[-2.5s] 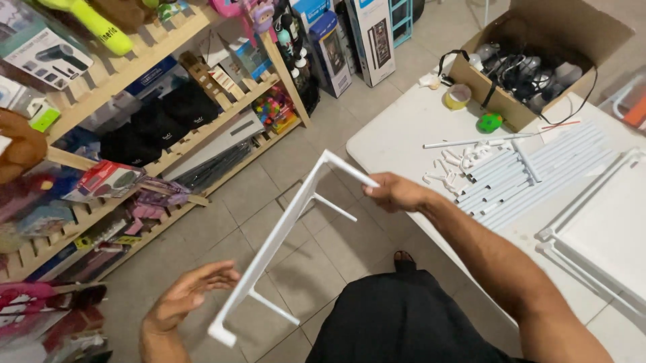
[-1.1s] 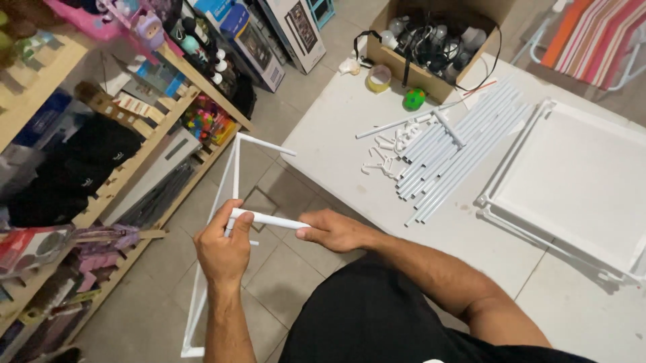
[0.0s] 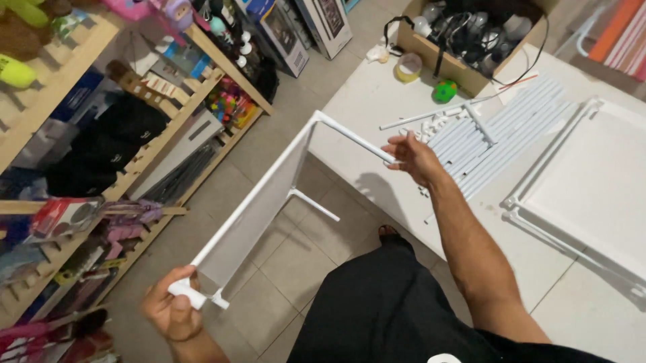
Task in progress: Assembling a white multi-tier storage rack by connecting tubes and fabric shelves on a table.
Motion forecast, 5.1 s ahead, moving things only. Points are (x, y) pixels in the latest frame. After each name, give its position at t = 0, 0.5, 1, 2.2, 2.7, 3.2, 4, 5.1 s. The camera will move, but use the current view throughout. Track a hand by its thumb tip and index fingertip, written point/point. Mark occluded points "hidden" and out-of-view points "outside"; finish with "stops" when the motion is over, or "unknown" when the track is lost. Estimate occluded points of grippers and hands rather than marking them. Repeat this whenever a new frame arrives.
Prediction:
white fabric shelf panel: (252, 217) (256, 255) (222, 261) (212, 237) (242, 230) (186, 283) (218, 258) (241, 106)
short white tube: (356, 140) (282, 245) (269, 302) (474, 139) stops
short white tube: (318, 206) (295, 176) (249, 201) (187, 138) (266, 132) (250, 302) (283, 268) hidden
left hand: (183, 297)/(188, 269) (206, 308)/(199, 274) (271, 309)/(251, 292) (244, 266)/(219, 272) (282, 352)/(266, 334) (239, 325)/(237, 305) (261, 271)/(245, 284) (368, 211)/(340, 216)
right hand: (408, 134)/(390, 145) (298, 249)/(309, 250) (289, 293)/(306, 308) (413, 151)/(414, 156) (278, 142)/(289, 135) (260, 298)/(278, 303) (298, 270)/(312, 265) (328, 261)/(315, 226)

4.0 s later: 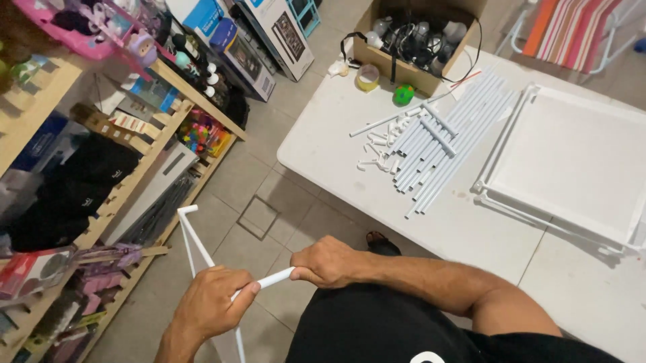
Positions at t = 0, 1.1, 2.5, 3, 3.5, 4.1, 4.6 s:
white fabric shelf panel: (210, 277) (225, 120) (577, 163) (568, 164) stops
short white tube: (277, 277) hidden (416, 140) stops
left hand: (255, 284)/(240, 299) (350, 204)/(325, 213) unknown
right hand: (291, 276)/(305, 272) (320, 264)/(303, 232) (557, 213)/(552, 207) (548, 320)/(542, 311) outside outside outside

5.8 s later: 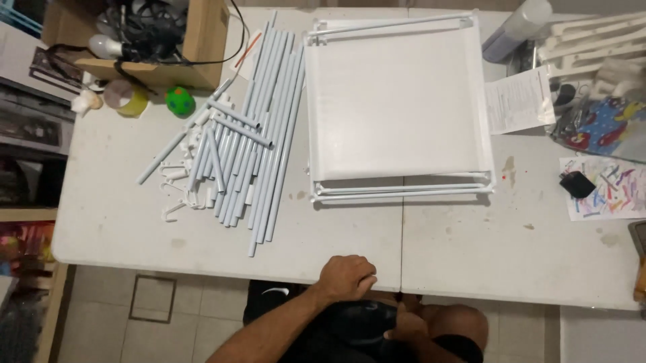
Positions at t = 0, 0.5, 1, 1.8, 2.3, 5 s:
white fabric shelf panel: (397, 106) (397, 106) (397, 106) (388, 138) (411, 195) (289, 296)
cardboard box stool with black cushion: (358, 323) (366, 316) outside outside outside hidden
left hand: (373, 283)/(370, 279) (376, 274)/(375, 266) (321, 210)/(304, 195) (292, 222)/(297, 223) (304, 326)/(318, 301) unknown
right hand: (385, 339)/(399, 310) (401, 309)/(400, 299) (361, 341)/(357, 316) (409, 294)/(407, 290) (498, 286)/(501, 288) (414, 253)/(425, 251)

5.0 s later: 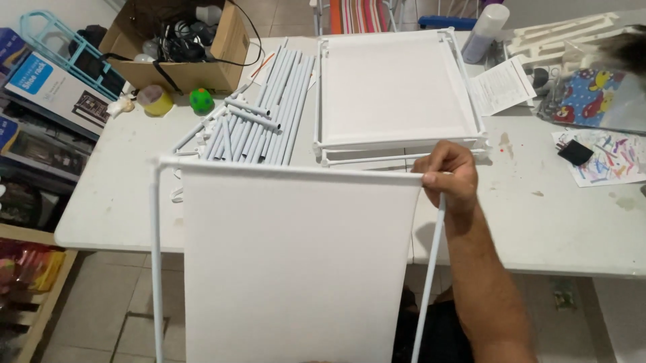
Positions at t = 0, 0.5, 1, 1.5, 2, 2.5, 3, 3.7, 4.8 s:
white fabric shelf panel: (295, 267) (271, 308) (289, 320) (283, 330) (282, 342) (282, 349) (281, 342) (285, 356) (283, 360)
right hand: (421, 175)/(432, 175) (397, 178)/(380, 189) (370, 238)/(387, 234) (367, 247)/(384, 243) (372, 273)/(395, 265) (375, 287)/(402, 272) (366, 281)/(376, 260) (363, 311)/(395, 286) (365, 320)/(394, 292)

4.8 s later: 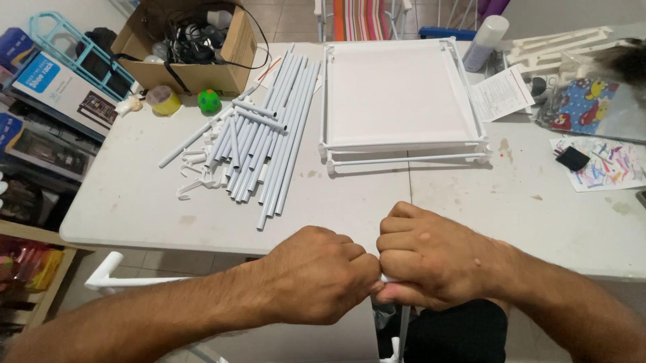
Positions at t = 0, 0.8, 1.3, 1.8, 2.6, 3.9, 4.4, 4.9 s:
white fabric shelf panel: (298, 341) (363, 296) (410, 299) (416, 312) (477, 305) (514, 149) (309, 240) (192, 302)
left hand: (374, 283)/(349, 281) (277, 247)/(255, 250) (354, 201)/(362, 190) (337, 205)/(364, 192) (250, 180)/(260, 168) (322, 94)/(333, 83) (410, 121)/(373, 125) (342, 205)/(335, 215)
right hand: (379, 301)/(406, 277) (488, 246)/(492, 241) (359, 217)/(380, 221) (354, 226)/(387, 233) (439, 236)/(470, 232) unknown

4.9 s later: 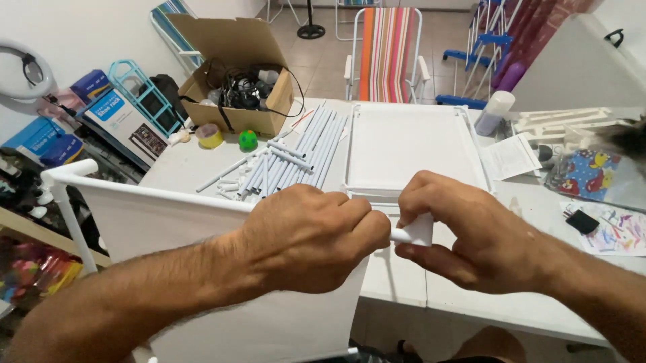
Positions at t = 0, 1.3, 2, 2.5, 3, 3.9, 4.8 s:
white fabric shelf panel: (232, 292) (167, 232) (242, 244) (341, 230) (442, 201) (462, 155) (461, 180)
white tube with two corner connectors: hidden (480, 206) (466, 237) (473, 250) stops
U-shaped white tube frame: hidden hidden hidden hidden (329, 238) (61, 339) hidden
left hand: (361, 227)/(355, 236) (351, 236)/(329, 236) (281, 160)/(262, 176) (401, 155)/(403, 124) (330, 237)/(341, 235) outside/(21, 300) unknown
right hand: (400, 248)/(407, 226) (427, 254)/(428, 260) (396, 260)/(384, 245) (387, 216)/(389, 234) (515, 203)/(515, 215) (540, 163)/(536, 155) (546, 163)/(554, 158)

